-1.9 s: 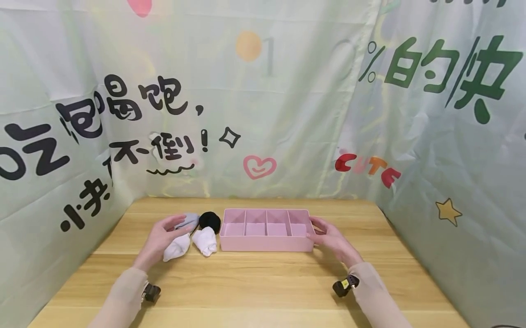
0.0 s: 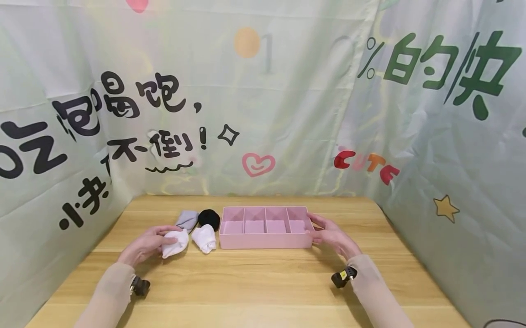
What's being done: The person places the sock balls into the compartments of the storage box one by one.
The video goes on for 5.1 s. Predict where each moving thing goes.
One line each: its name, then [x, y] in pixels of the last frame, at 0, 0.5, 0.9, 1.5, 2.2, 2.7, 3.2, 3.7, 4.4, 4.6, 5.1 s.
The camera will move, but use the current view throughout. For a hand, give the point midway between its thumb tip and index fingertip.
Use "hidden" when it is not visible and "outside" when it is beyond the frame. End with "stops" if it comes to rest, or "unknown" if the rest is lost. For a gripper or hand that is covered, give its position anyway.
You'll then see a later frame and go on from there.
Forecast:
white sock ball: [175, 243] [181, 231] [194, 222] [210, 217] [230, 217] [232, 226] stops
left hand: [184, 238] [186, 224] [199, 216] [214, 210] [232, 211] [236, 213] [233, 212] [226, 212] [209, 219] [207, 224] [211, 234]

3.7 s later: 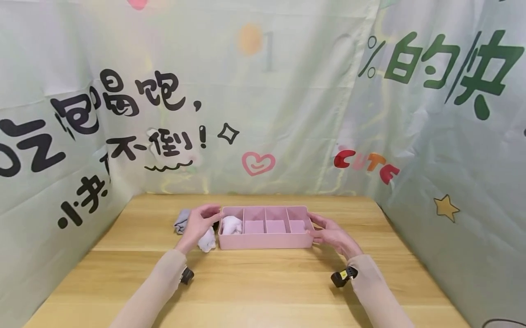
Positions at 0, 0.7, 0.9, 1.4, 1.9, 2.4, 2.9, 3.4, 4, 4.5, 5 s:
white sock ball: [206, 240] [206, 240] [206, 240] [205, 238] [204, 240] [205, 229] [207, 222] [211, 215] [220, 213] [227, 211] [236, 214]
left hand: [226, 211] [208, 218] [207, 223] [211, 233] [210, 236] [210, 225] [213, 216] [214, 209] [226, 206] [235, 207] [246, 210]

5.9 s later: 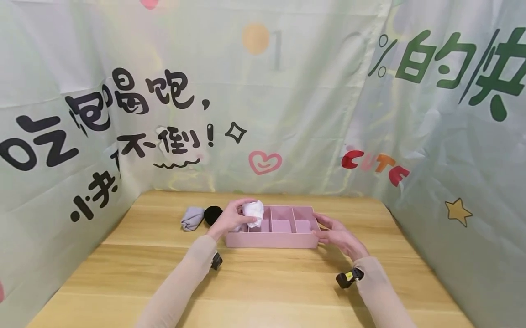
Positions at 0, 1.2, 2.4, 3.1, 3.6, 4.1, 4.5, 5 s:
white sock ball: [253, 214] [260, 223] stops
left hand: [261, 211] [262, 209] [228, 208] [210, 207] [198, 205] [194, 209] [196, 211] [197, 217]

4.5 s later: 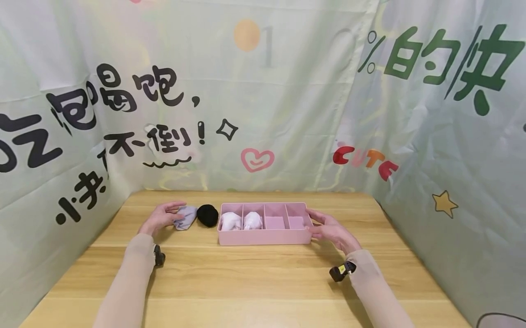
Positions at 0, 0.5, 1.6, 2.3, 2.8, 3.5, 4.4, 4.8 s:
gray sock ball: [186, 217] [186, 218] [186, 204] [195, 202] [205, 201] [226, 204] [241, 205] [248, 205]
left hand: [188, 210] [189, 216] [188, 198] [197, 198] [206, 196] [229, 201] [242, 205] [250, 204]

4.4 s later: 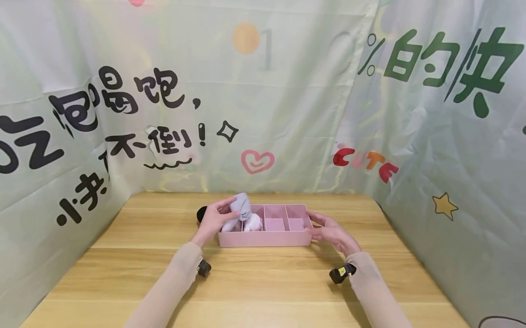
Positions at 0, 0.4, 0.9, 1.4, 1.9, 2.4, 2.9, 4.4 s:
gray sock ball: [241, 207] [248, 207] [258, 210] [265, 209] [274, 213] [277, 219] stops
left hand: [242, 206] [250, 206] [260, 209] [268, 209] [276, 212] [275, 212] [267, 210] [231, 208]

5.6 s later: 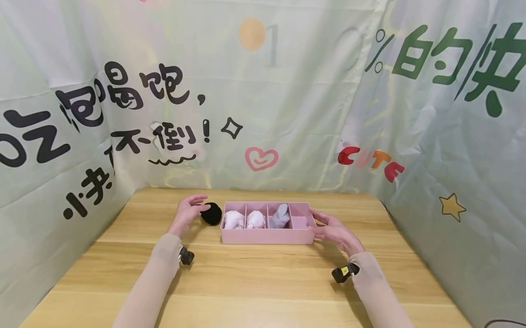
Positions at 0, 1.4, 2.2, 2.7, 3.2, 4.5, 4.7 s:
black sock ball: [211, 213] [210, 216] [209, 201] [218, 199] [234, 203] [256, 206] [260, 207]
left hand: [211, 202] [216, 210] [212, 195] [222, 194] [240, 196] [263, 200] [267, 201]

